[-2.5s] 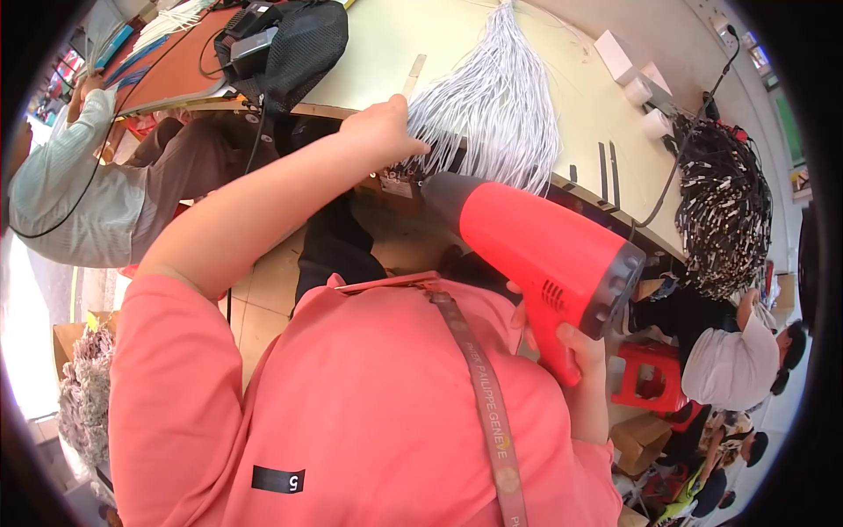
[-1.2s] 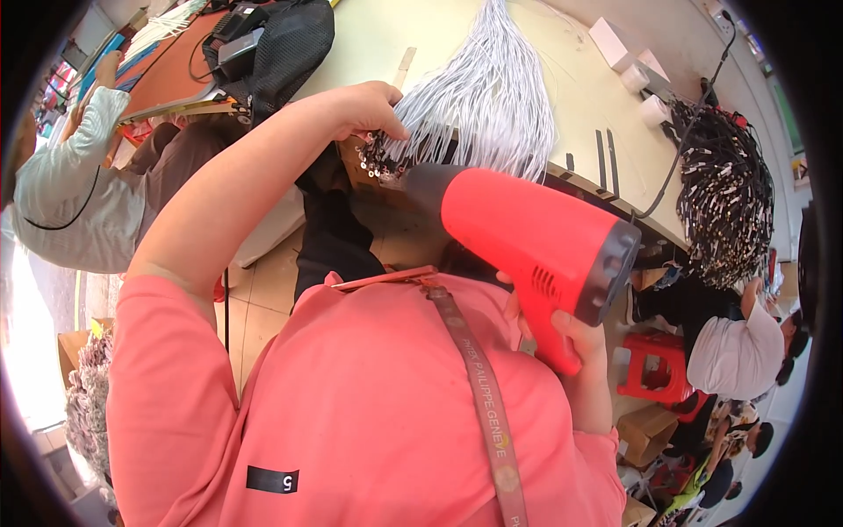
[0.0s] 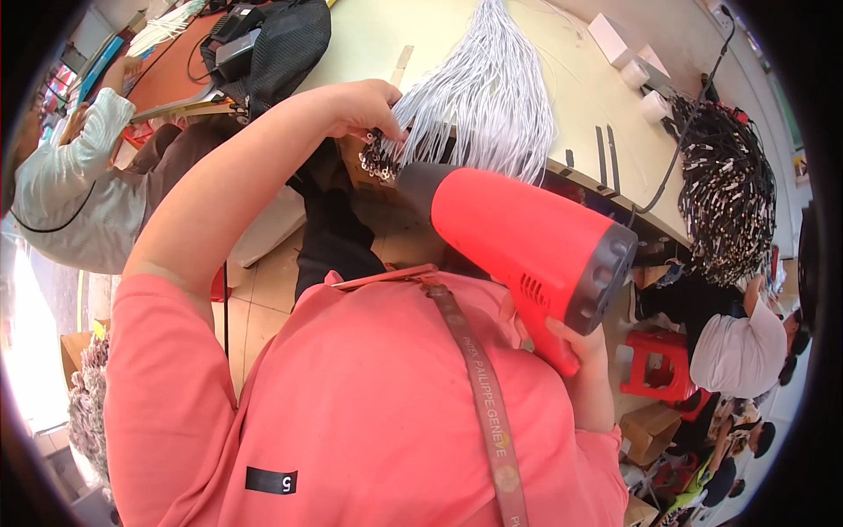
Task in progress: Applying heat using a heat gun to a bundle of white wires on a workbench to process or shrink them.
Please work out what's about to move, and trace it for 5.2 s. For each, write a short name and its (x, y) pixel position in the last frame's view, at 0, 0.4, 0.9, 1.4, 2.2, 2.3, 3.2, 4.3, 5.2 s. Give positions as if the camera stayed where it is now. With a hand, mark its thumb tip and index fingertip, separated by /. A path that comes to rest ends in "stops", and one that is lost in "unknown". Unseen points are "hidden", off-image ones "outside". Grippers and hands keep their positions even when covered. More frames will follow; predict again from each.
red heat gun: (519, 240) (519, 232) (539, 248) (537, 248) (542, 238) (542, 225) (547, 237) (565, 253) (547, 255)
left hand: (403, 139)/(410, 124) (400, 137)/(411, 126) (408, 130)/(404, 125) (423, 134)/(416, 133) (422, 139)/(415, 132) (419, 137)/(414, 131) (416, 136)/(412, 132) (438, 146)/(441, 137) (425, 143)/(424, 136)
right hand: (547, 310)/(513, 265) (533, 309)/(525, 267) (560, 322)/(549, 277) (556, 329)/(535, 283) (567, 314)/(545, 269) (568, 307)/(541, 261) (573, 315)/(537, 268) (584, 330)/(562, 285) (563, 333)/(554, 295)

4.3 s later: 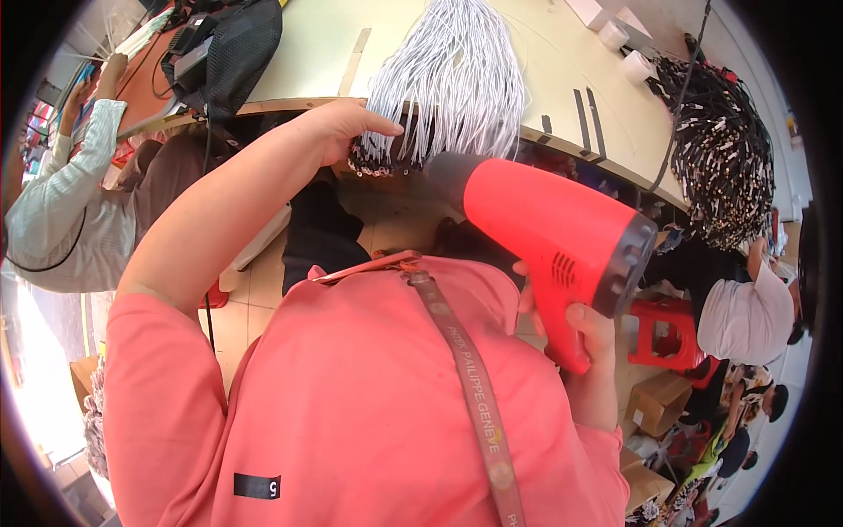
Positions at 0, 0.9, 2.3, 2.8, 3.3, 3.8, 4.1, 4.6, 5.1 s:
red heat gun: (547, 225) (530, 229) (551, 233) (554, 217) (541, 225) (551, 218) (542, 223) (540, 230) (517, 254)
left hand: (403, 127)/(408, 117) (391, 126)/(392, 119) (426, 133)/(411, 137) (428, 128)/(413, 132) (421, 124)/(404, 126) (420, 124)/(407, 124) (418, 124)/(404, 125) (415, 122)/(402, 123) (410, 120)/(397, 124)
right hand: (572, 308)/(548, 260) (553, 311)/(543, 271) (586, 322)/(539, 271) (575, 308)/(542, 259) (576, 309)/(535, 262) (566, 307)/(546, 262) (567, 303)/(542, 260) (561, 307)/(525, 264) (531, 323)/(543, 269)

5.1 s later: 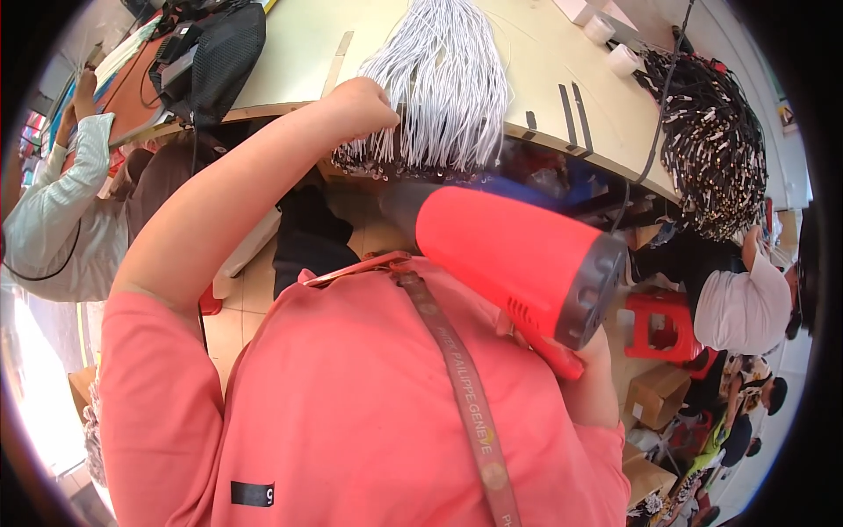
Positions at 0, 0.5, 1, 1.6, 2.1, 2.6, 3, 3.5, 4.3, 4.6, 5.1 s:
red heat gun: (507, 253) (557, 226) (537, 216) (553, 237) (557, 246) (540, 234) (550, 235) (547, 249) (561, 247) (547, 240) (532, 230)
left hand: (397, 120)/(384, 125) (398, 121)/(387, 130) (395, 118)/(380, 127) (392, 111)/(385, 109) (422, 124)/(406, 129) (424, 125)/(401, 130) (418, 125)/(395, 128) (385, 126)/(372, 119) (430, 129)/(413, 134) stops
right hand: (522, 323)/(534, 267) (585, 315)/(536, 265) (572, 308)/(526, 262) (585, 320)/(546, 267) (587, 328)/(545, 275) (577, 323)/(532, 274) (577, 321)/(536, 269) (572, 328)/(538, 279) (588, 329)/(546, 278) (577, 322)/(538, 273) (562, 315)/(520, 268)

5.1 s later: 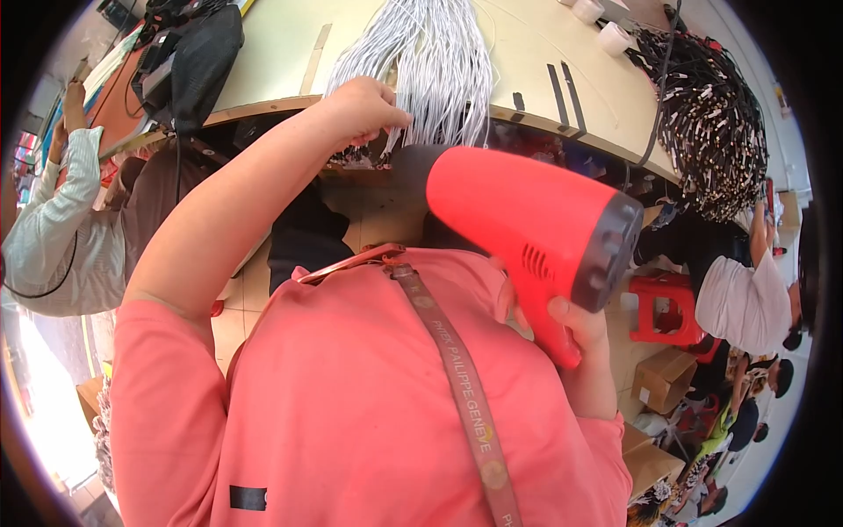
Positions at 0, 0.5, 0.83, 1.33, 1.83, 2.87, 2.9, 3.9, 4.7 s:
red heat gun: (520, 215) (554, 225) (571, 223) (542, 225) (532, 225) (542, 221) (542, 218) (537, 205) (549, 210)
left hand: (414, 118)/(392, 124) (426, 122)/(410, 123) (426, 119)/(400, 114) (407, 112)/(400, 116) (394, 109)/(397, 114) (401, 119)/(383, 115) (402, 119)/(383, 115) (397, 121)/(379, 114) (398, 128)/(376, 121)
right hand: (555, 304)/(512, 255) (586, 310)/(547, 257) (597, 313)/(552, 260) (572, 305)/(536, 253) (565, 299)/(528, 253) (581, 305)/(530, 256) (582, 305)/(531, 254) (572, 295)/(520, 253) (584, 302)/(530, 255)

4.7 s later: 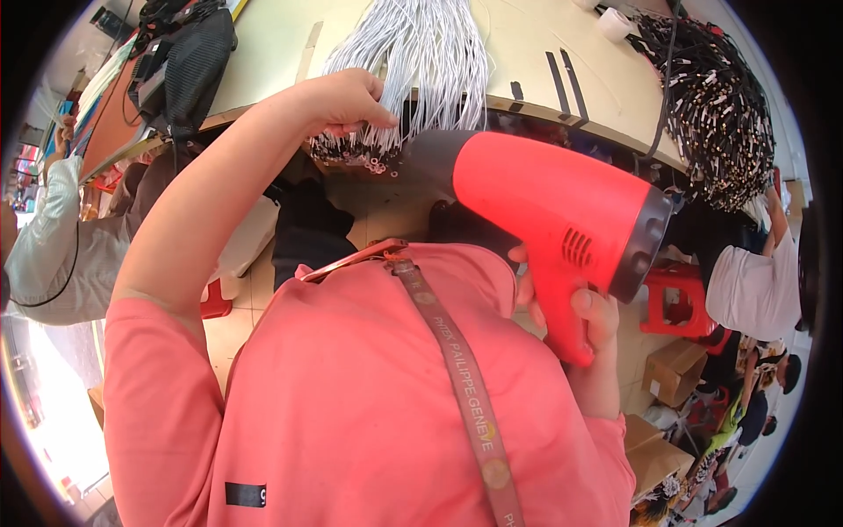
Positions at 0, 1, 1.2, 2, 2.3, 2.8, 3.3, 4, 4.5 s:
red heat gun: (551, 202) (505, 240) (547, 226) (557, 222) (547, 222) (560, 218) (578, 223) (583, 231) (557, 251)
left hand: (395, 122)/(372, 116) (399, 119)/(379, 118) (401, 131)/(387, 130) (399, 119)/(381, 124) (400, 120)/(384, 122) (388, 124)/(371, 127) (419, 136)/(409, 121) (443, 127)/(414, 125) (443, 132)/(412, 125)
right hand: (588, 299)/(532, 249) (542, 311)/(523, 258) (574, 313)/(542, 260) (590, 311)/(541, 254) (582, 309)/(533, 255) (586, 308)/(547, 257) (608, 310)/(567, 248) (612, 324)/(565, 266) (595, 328)/(544, 276)

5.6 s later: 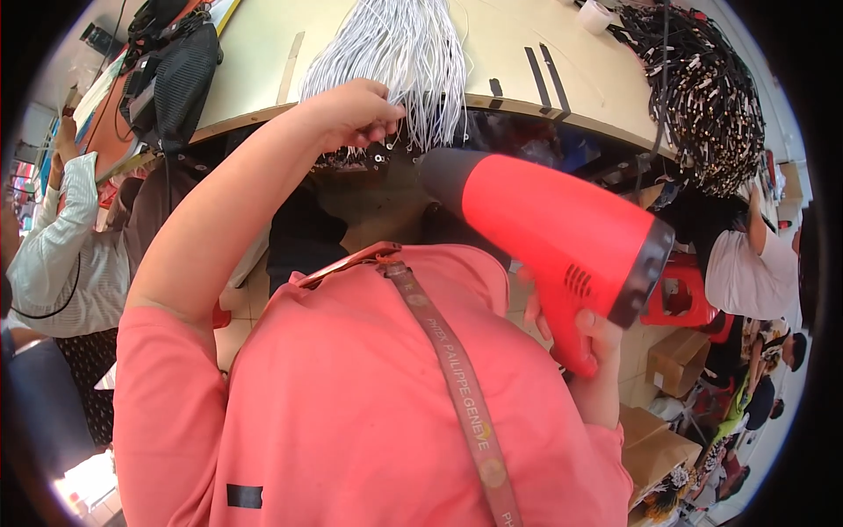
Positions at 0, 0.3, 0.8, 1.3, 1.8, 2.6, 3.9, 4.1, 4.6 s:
red heat gun: (556, 227) (553, 212) (540, 193) (542, 173) (542, 166) (549, 175) (541, 203) (539, 216) (542, 215)
left hand: (409, 105)/(398, 118) (409, 96)/(396, 113) (403, 92)/(390, 110) (402, 92)/(382, 110) (401, 93)/(383, 111) (406, 115)/(392, 122) (396, 110)/(385, 113) (400, 112)/(389, 112) (410, 113)/(401, 112)
right hand: (594, 311)/(545, 258) (589, 301)/(540, 246) (588, 273)/(529, 227) (588, 248)/(526, 220) (587, 242)/(527, 211) (586, 264)/(536, 216) (576, 300)/(522, 251) (573, 307)/(519, 257) (574, 305)/(517, 258)

